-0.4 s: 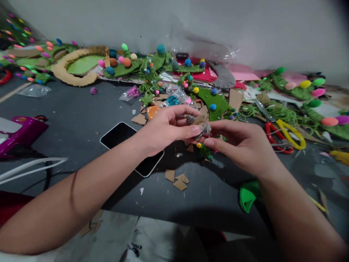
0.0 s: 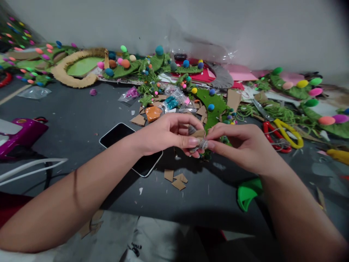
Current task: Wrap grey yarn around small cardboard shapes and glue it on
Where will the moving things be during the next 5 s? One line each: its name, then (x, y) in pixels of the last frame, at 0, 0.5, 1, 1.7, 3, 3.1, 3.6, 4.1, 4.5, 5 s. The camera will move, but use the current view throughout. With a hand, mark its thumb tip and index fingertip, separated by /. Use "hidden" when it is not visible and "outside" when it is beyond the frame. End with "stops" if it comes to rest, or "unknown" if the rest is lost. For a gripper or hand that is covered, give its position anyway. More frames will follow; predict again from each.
small cardboard star wrapped in grey yarn: (199, 139) (196, 143) (196, 140) (200, 131) (194, 135) (193, 135) (197, 140) (200, 138) (200, 133) (194, 132)
loose strand of grey yarn: (274, 140) (271, 143) (269, 143) (271, 144) (266, 144) (265, 144) (272, 145) (277, 146) (272, 144) (265, 145)
left hand: (204, 143)/(203, 134) (202, 153)/(202, 143) (200, 150)/(199, 150) (202, 136)/(199, 123) (195, 133)/(201, 122) (195, 134)/(203, 126) (200, 139)/(209, 135) (202, 142)/(213, 129) (203, 132)/(206, 120) (195, 132)/(204, 119)
right hand: (205, 147)/(204, 145) (204, 145)/(203, 146) (204, 146)/(203, 146) (205, 133)/(201, 133) (201, 141)/(195, 140) (200, 142)/(195, 141) (206, 138)/(204, 140) (208, 134)/(210, 135) (207, 135)/(204, 135) (202, 140)/(196, 140)

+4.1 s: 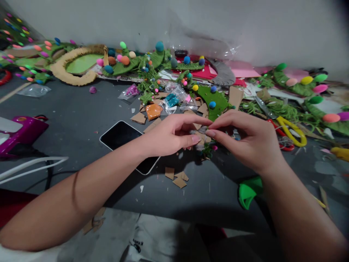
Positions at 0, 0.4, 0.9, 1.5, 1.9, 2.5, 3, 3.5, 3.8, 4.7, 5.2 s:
small cardboard star wrapped in grey yarn: (201, 136) (202, 131) (195, 130) (198, 137) (202, 133) (198, 129) (194, 134) (199, 134) (200, 132) (194, 129) (195, 135)
loose strand of grey yarn: (281, 143) (276, 142) (268, 142) (275, 142) (275, 142) (269, 142) (267, 143) (275, 143) (274, 142) (269, 144) (272, 147)
left hand: (203, 139)/(214, 126) (204, 130)/(208, 117) (196, 130)/(205, 117) (200, 141)/(207, 129) (203, 135)/(208, 122) (199, 125)/(207, 116) (196, 136)/(210, 128) (200, 137)/(207, 122) (201, 133)/(206, 117) (194, 128)/(203, 114) (196, 137)/(207, 128)
right hand: (209, 132)/(211, 133) (209, 132)/(206, 133) (203, 138)/(197, 138) (209, 133)/(207, 134) (209, 130)/(208, 131) (203, 136)/(200, 137) (204, 136)/(198, 137) (209, 130)/(205, 131) (209, 129)/(205, 129) (202, 138)/(198, 137) (206, 136)/(202, 135)

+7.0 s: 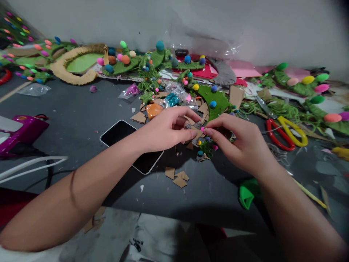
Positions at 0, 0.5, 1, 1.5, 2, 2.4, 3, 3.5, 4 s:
small cardboard star wrapped in grey yarn: (196, 132) (199, 135) (204, 132) (205, 133) (206, 132) (208, 130) (204, 128) (198, 121) (200, 119)
loose strand of grey yarn: (272, 131) (272, 131) (272, 133) (275, 134) (258, 122) (261, 116) (267, 119) (270, 123) (270, 119)
left hand: (199, 135)/(201, 123) (200, 137)/(203, 125) (207, 134)/(206, 125) (206, 134)/(207, 123) (207, 131)/(209, 122) (211, 128)/(209, 120) (207, 124)/(203, 119) (201, 115)/(194, 111) (203, 115)/(194, 112)
right hand: (207, 132)/(205, 134) (206, 130)/(206, 133) (208, 127)/(208, 132) (208, 127)/(208, 132) (211, 127)/(210, 130) (213, 125)/(211, 127) (213, 125)/(210, 124) (207, 132)/(211, 126) (209, 129)/(208, 124)

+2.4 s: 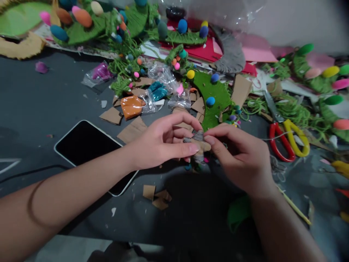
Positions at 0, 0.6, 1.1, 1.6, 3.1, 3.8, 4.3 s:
small cardboard star wrapped in grey yarn: (199, 146) (194, 143) (186, 132) (188, 131) (191, 131) (192, 132) (193, 136)
loose strand of grey yarn: (274, 138) (282, 145) (289, 159) (290, 154) (289, 152) (297, 151) (290, 151)
left hand: (202, 148)/(201, 133) (197, 141)/(193, 129) (191, 126)/(183, 115) (193, 128)/(182, 118) (197, 131)/(185, 121) (197, 129)/(189, 119) (200, 134)/(200, 123)
right hand: (206, 137)/(203, 139) (206, 137)/(203, 136) (196, 150)/(202, 145) (199, 145)/(198, 140) (201, 141)/(202, 139) (208, 139)/(206, 132) (206, 141)/(202, 143)

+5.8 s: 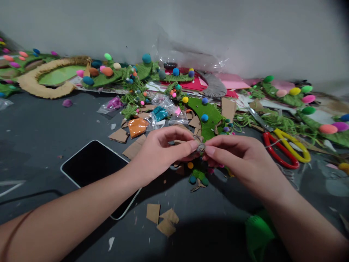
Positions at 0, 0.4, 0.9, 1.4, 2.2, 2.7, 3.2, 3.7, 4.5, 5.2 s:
small cardboard star wrapped in grey yarn: (198, 148) (200, 151) (200, 150) (198, 147) (197, 147) (198, 146) (195, 145) (192, 141) (196, 150) (198, 151)
left hand: (200, 145)/(196, 144) (201, 148)/(197, 144) (202, 149)/(197, 145) (200, 145)/(196, 142) (201, 147)/(196, 142) (202, 147)/(196, 144) (196, 141)/(191, 140) (194, 137)/(182, 134) (200, 144)/(193, 135) (201, 150)/(203, 138)
right hand: (203, 154)/(201, 154) (203, 150)/(205, 160) (202, 151)/(205, 160) (203, 154)/(203, 157) (198, 160)/(200, 155) (199, 159)/(200, 156) (200, 152)/(196, 148) (201, 147)/(198, 139) (205, 148)/(194, 133) (205, 146)/(204, 143)

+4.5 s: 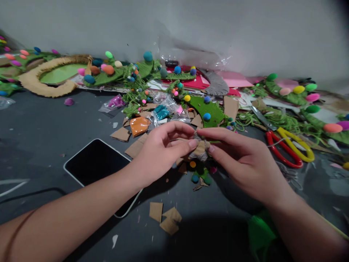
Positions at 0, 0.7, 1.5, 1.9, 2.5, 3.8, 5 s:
small cardboard star wrapped in grey yarn: (199, 148) (201, 150) (201, 152) (198, 143) (193, 141) (199, 155) (189, 139)
loose strand of grey yarn: (275, 144) (278, 143) (275, 145) (271, 146) (268, 147) (279, 144) (272, 153)
left hand: (204, 143)/(196, 134) (204, 148)/(206, 136) (207, 152)/(203, 139) (201, 142)/(199, 130) (196, 143)/(196, 130) (207, 157)/(211, 144) (195, 137)/(196, 125)
right hand: (208, 146)/(197, 132) (208, 144)/(206, 142) (204, 149)/(202, 149) (206, 151)/(202, 153) (206, 155)/(202, 154) (208, 151)/(210, 153) (200, 151)/(194, 150)

